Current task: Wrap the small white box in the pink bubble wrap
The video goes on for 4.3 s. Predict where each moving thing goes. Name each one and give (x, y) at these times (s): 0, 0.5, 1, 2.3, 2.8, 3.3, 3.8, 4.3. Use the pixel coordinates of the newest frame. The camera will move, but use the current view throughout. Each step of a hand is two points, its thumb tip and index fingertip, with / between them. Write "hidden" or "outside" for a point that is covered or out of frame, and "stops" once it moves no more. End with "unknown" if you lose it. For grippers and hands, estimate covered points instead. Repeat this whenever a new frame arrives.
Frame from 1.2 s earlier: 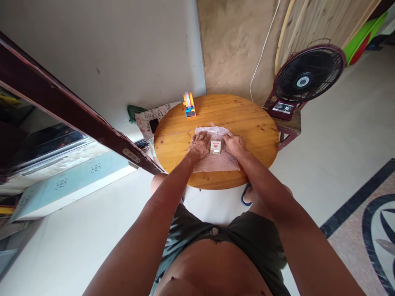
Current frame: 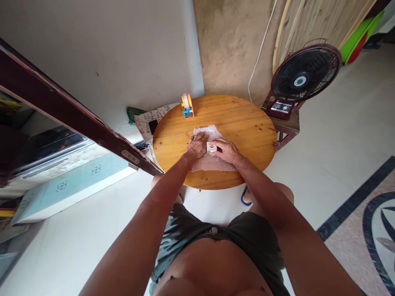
pink bubble wrap: (213, 153) (212, 153) (212, 153) (212, 143) (214, 144) (214, 143) (215, 143) (212, 142)
left hand: (207, 142)/(209, 135) (206, 144)/(206, 135) (210, 175)/(209, 157) (210, 148)/(211, 148) (212, 143)/(210, 146) (214, 143)/(209, 144) (209, 142)/(210, 139) (217, 167)/(218, 150)
right hand: (212, 153)/(208, 144) (212, 154)/(208, 144) (213, 148)/(209, 143) (225, 140)/(215, 139) (228, 142)/(218, 138) (221, 143)/(222, 145) (223, 144)/(222, 142) (223, 144)/(222, 141)

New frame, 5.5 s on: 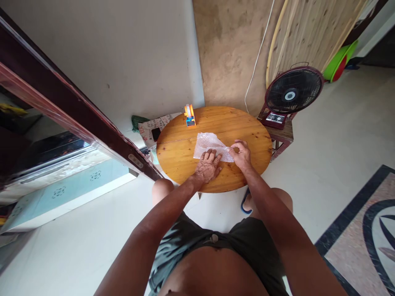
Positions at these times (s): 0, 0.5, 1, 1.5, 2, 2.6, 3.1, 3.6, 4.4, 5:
left hand: (221, 168)/(221, 154) (221, 169)/(224, 156) (220, 170)/(225, 157) (215, 176)/(216, 164) (225, 166)/(221, 157) (217, 165)/(219, 156) (211, 165)/(218, 154) (208, 163)/(214, 153) (206, 162)/(212, 153) (198, 154)/(191, 148)

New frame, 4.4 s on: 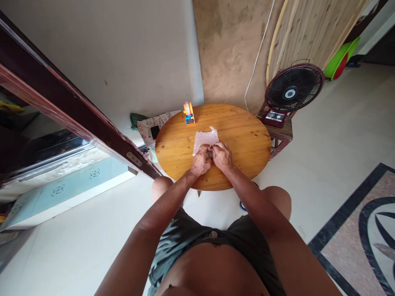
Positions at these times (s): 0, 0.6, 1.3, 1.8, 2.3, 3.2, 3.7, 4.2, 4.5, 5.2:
left hand: (205, 160)/(212, 151) (197, 152)/(190, 146) (206, 150)/(200, 152) (204, 150)/(202, 152) (205, 146)/(203, 146) (209, 144)/(210, 147) (213, 144)/(212, 148) unknown
right hand: (212, 148)/(210, 149) (211, 151)/(209, 149) (211, 151)/(209, 149) (211, 151)/(209, 149) (211, 151)/(209, 149) (212, 151)/(209, 150) (211, 152)/(209, 149) (210, 153)/(209, 150) (212, 154)/(209, 151) (217, 144)/(215, 141)

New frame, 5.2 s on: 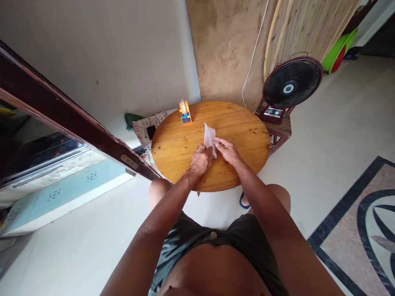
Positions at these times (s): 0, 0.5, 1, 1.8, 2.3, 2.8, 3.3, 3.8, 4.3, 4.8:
pink bubble wrap: (210, 141) (210, 139) (210, 140) (211, 141) (211, 142) (211, 141) (209, 141) (210, 142) (210, 145) (210, 151)
left hand: (211, 153)/(213, 151) (212, 154)/(215, 147) (215, 156)/(214, 151) (216, 158)/(215, 151) (216, 158)/(214, 150) (216, 158)/(214, 148) (217, 157)/(213, 150) (216, 158)/(213, 149) (214, 161)/(212, 149) (208, 156)/(210, 152)
right hand: (215, 144)/(212, 140) (211, 136)/(208, 135) (212, 135)/(215, 128) (209, 137)/(212, 124) (208, 140)/(208, 126) (208, 135)/(206, 123) (205, 134)/(202, 121) (209, 135)/(205, 122) (211, 140)/(206, 128) (213, 149)/(206, 139)

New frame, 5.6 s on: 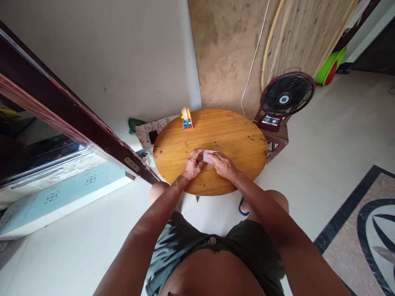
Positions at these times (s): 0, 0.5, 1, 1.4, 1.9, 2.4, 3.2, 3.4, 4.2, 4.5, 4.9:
pink bubble wrap: (208, 157) (208, 160) (212, 149) (211, 149) (211, 150) (211, 149) (210, 149) (210, 149) (211, 150) (211, 155) (212, 157)
left hand: (204, 160)/(204, 151) (208, 159)/(210, 156) (209, 146)/(211, 144) (210, 154)/(211, 143) (210, 152)/(211, 144) (210, 153)/(210, 144) (210, 153)/(210, 144) (210, 153)/(210, 144) (208, 156)/(208, 146) (203, 159)/(209, 154) (198, 156)/(200, 151)
right hand: (213, 161)/(204, 155) (213, 161)/(205, 160) (215, 147)/(208, 146) (215, 148)/(209, 147) (216, 150)/(209, 149) (213, 149)/(210, 149) (212, 152)/(210, 149) (211, 152)/(210, 148) (210, 157)/(212, 143) (215, 156)/(213, 153) (224, 149)/(223, 146)

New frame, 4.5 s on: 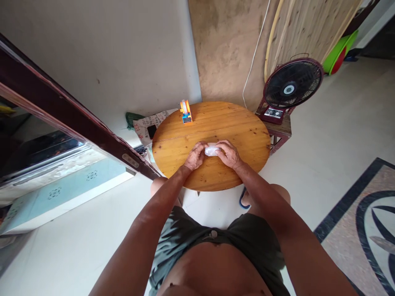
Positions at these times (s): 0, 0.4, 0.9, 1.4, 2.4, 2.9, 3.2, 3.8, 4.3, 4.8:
left hand: (204, 154)/(209, 149) (198, 152)/(200, 146) (199, 155)/(201, 144) (200, 157)/(202, 141) (204, 158)/(207, 145) (206, 157)/(211, 157) (205, 156)/(209, 157) (204, 157)/(205, 145) (203, 155)/(204, 144) (204, 156)/(206, 147)
right hand: (216, 151)/(214, 148) (225, 144)/(223, 140) (215, 156)/(215, 144) (217, 153)/(217, 145) (223, 148)/(221, 143) (214, 154)/(216, 143) (212, 157)/(213, 143) (213, 155)/(213, 144) (220, 150)/(215, 143) (221, 146)/(216, 142)

